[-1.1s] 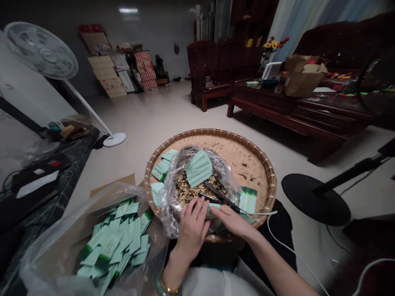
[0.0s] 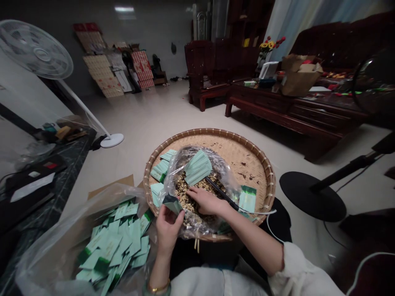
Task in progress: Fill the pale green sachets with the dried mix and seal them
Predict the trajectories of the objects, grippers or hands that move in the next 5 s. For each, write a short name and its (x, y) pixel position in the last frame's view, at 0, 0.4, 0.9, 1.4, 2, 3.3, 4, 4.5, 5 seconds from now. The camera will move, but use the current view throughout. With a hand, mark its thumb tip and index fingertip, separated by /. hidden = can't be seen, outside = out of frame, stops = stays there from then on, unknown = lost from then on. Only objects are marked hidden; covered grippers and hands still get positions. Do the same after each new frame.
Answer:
pale green sachet: (172, 205) (175, 205) (177, 205) (186, 203) (194, 203) (188, 201) (189, 200) stops
left hand: (183, 210)/(176, 200) (184, 210)/(178, 202) (186, 210)/(179, 202) (190, 209)/(181, 196) (196, 207)/(191, 192) (190, 203)/(180, 189) (190, 204)/(183, 189) (191, 206)/(187, 189) (195, 204)/(185, 189)
right hand: (203, 209)/(186, 195) (204, 212)/(193, 204) (202, 213)/(192, 200) (208, 197)/(201, 194) (202, 196)/(192, 194) (202, 209)/(197, 205) (193, 190)/(186, 187) (193, 189)/(187, 187) (196, 196)/(194, 191)

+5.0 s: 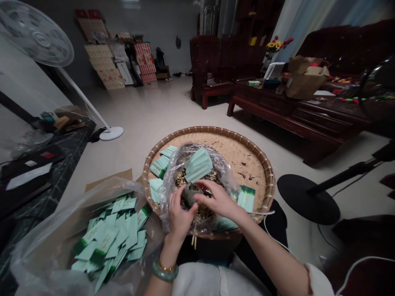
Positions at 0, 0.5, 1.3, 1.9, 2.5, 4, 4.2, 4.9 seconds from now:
pale green sachet: (191, 196) (198, 202) (198, 204) (191, 200) (191, 200) (198, 197) stops
left hand: (194, 201)/(185, 186) (198, 200)/(196, 197) (201, 203)/(201, 200) (200, 206)/(196, 199) (200, 205)/(194, 196) (191, 199)/(192, 207) stops
right hand: (196, 193)/(194, 188) (203, 187)/(203, 193) (202, 193)/(204, 195) (210, 182)/(207, 185) (216, 193)/(214, 181) (218, 188)/(212, 182) (214, 191)/(209, 184) (218, 189)/(213, 184)

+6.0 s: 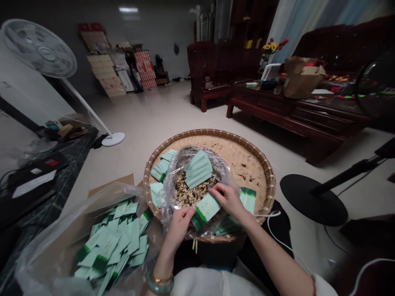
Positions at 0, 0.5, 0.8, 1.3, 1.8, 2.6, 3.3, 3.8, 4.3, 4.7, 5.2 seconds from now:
pale green sachet: (206, 210) (147, 201) (138, 218) hidden hidden hidden hidden hidden hidden hidden hidden
pale green sachet: hidden (198, 178) (193, 181) (198, 200) (195, 204) (197, 202) (205, 204) (192, 199) stops
left hand: (198, 207)/(199, 219) (150, 215)/(161, 189) (168, 199)/(170, 189) (195, 205)/(193, 199) (195, 207)/(192, 201) (188, 203)/(190, 197) (198, 212)/(202, 195) (191, 205)/(187, 192) stops
right hand: (210, 189)/(212, 196) (206, 178)/(206, 171) (206, 178)/(202, 175) (213, 185)/(206, 184) (206, 195)/(200, 185) (203, 201)/(198, 200) (206, 200)/(205, 213) (211, 220)/(205, 208) (209, 216)/(204, 211) (208, 215)/(199, 208) (212, 202)/(205, 198)

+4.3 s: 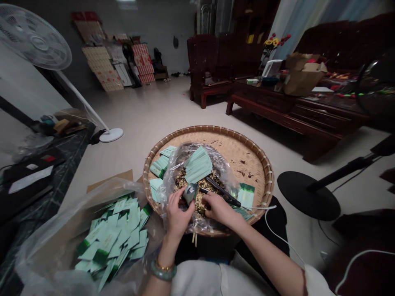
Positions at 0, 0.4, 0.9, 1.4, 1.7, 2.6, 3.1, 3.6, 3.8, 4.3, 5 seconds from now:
right hand: (208, 211)/(203, 206) (207, 210)/(198, 203) (212, 197)/(205, 194) (204, 187)/(198, 181) (201, 190)/(193, 183) (219, 190)/(211, 187) (214, 179)/(209, 175) (217, 174)/(214, 173) (217, 174)/(216, 175) (202, 183)/(203, 180) (204, 190)/(195, 183)

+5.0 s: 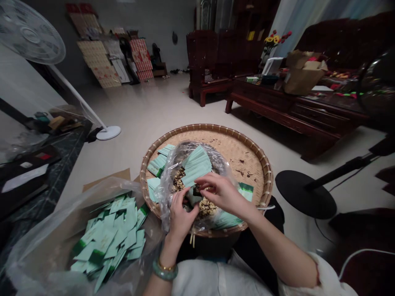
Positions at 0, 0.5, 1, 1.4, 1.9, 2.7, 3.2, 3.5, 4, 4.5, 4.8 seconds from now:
right hand: (202, 191)/(193, 184) (220, 184)/(215, 181) (220, 182)/(216, 182) (220, 177)/(219, 177) (209, 188)/(206, 188) (197, 188)/(191, 181) (198, 189)/(198, 193) (193, 193)/(198, 193) (198, 195)/(197, 195) (200, 194)/(195, 191) (199, 201)/(198, 198)

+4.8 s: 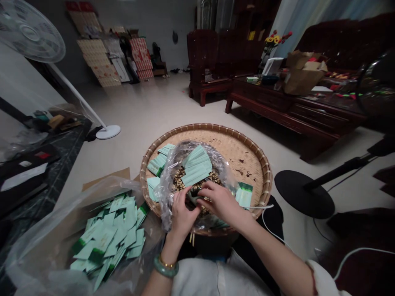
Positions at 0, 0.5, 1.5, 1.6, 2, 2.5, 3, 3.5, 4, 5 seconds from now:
pale green sachet: (193, 199) (197, 203) (206, 201) (205, 201) (205, 215) (200, 205) (199, 204) (195, 203) (202, 214) (199, 202)
black handheld heat sealer: (220, 195) (220, 195) (220, 195) (220, 195) (220, 195) (220, 195) (214, 188) (217, 188) (214, 194) (221, 190)
left hand: (197, 202)/(192, 187) (196, 191)/(197, 194) (204, 199)/(207, 197) (205, 198)/(208, 197) (205, 200)/(206, 203) (209, 202)/(206, 199) (206, 202)/(204, 196) (203, 200)/(199, 195) (211, 211)/(207, 201) (194, 200)/(196, 210)
right hand: (200, 200)/(199, 197) (202, 198)/(208, 203) (209, 195)/(217, 199) (208, 189)/(210, 187) (203, 194)/(208, 200) (211, 186)/(210, 184) (215, 196)/(212, 182) (221, 197)/(217, 185) (213, 200)/(209, 195) (216, 192)/(213, 190)

